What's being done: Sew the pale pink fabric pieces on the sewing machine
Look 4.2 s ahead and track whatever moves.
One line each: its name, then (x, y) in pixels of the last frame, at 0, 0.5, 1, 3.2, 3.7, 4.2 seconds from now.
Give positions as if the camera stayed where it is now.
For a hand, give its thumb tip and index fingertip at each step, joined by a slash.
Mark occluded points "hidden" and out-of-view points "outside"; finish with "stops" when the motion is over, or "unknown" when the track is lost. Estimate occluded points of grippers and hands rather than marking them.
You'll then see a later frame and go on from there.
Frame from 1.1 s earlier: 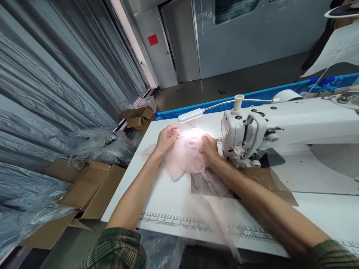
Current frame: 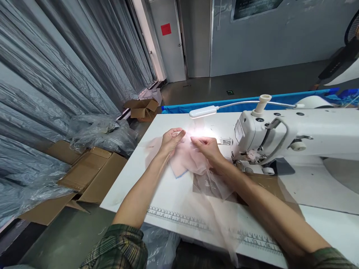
left hand: (186, 130)/(181, 130) (192, 136)/(194, 144) (185, 122)/(186, 132) (182, 123)/(179, 125) (205, 134)/(200, 136) unknown
right hand: (192, 137)/(193, 143) (211, 128)/(208, 134) (202, 132)/(205, 139) (220, 127)/(214, 132) (202, 152)/(208, 135) (260, 194)/(250, 188)

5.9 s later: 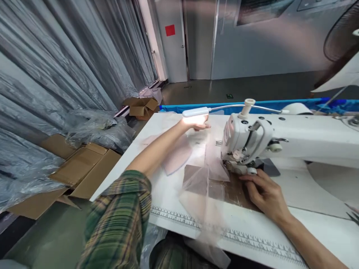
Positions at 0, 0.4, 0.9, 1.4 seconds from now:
long sheer pale pink fabric piece: (209, 179) (209, 169) (209, 157) (200, 136)
left hand: (211, 129)/(205, 125) (206, 130)/(208, 130) (203, 146)/(204, 141) (203, 130)/(197, 133)

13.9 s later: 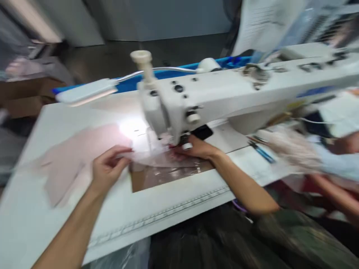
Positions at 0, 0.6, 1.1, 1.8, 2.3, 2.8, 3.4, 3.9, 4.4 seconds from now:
long sheer pale pink fabric piece: hidden (126, 112) (126, 112) (126, 112) hidden hidden (136, 122) (132, 128) (140, 114)
sheer pale pink fabric piece: (156, 158) (161, 168) (165, 176) (173, 184) (178, 174) (176, 177) (179, 176) (176, 176) (176, 174)
left hand: (127, 157)/(131, 154) (159, 219)/(166, 203) (137, 218)/(148, 208) (134, 158)/(137, 152) unknown
right hand: (172, 151)/(172, 151) (179, 154)/(174, 151) (183, 162)/(180, 162) (186, 168)/(178, 164) (191, 165)/(180, 159) (188, 166)/(179, 163) (185, 166)/(179, 165) (181, 165)/(177, 165) (182, 165)/(177, 164)

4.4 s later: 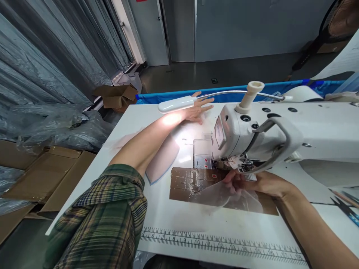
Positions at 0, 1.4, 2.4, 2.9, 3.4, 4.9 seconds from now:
sheer pale pink fabric piece: (224, 197) (226, 200) (229, 196) (227, 217) (211, 212) (211, 186)
left hand: (201, 117)/(204, 110) (186, 155)/(189, 149) (231, 223)/(228, 205) (231, 219)/(238, 211) unknown
right hand: (234, 191)/(227, 187) (234, 186)/(221, 178) (222, 176)/(214, 168) (226, 191)/(223, 190) (220, 210)/(220, 222) (223, 169)/(224, 174)

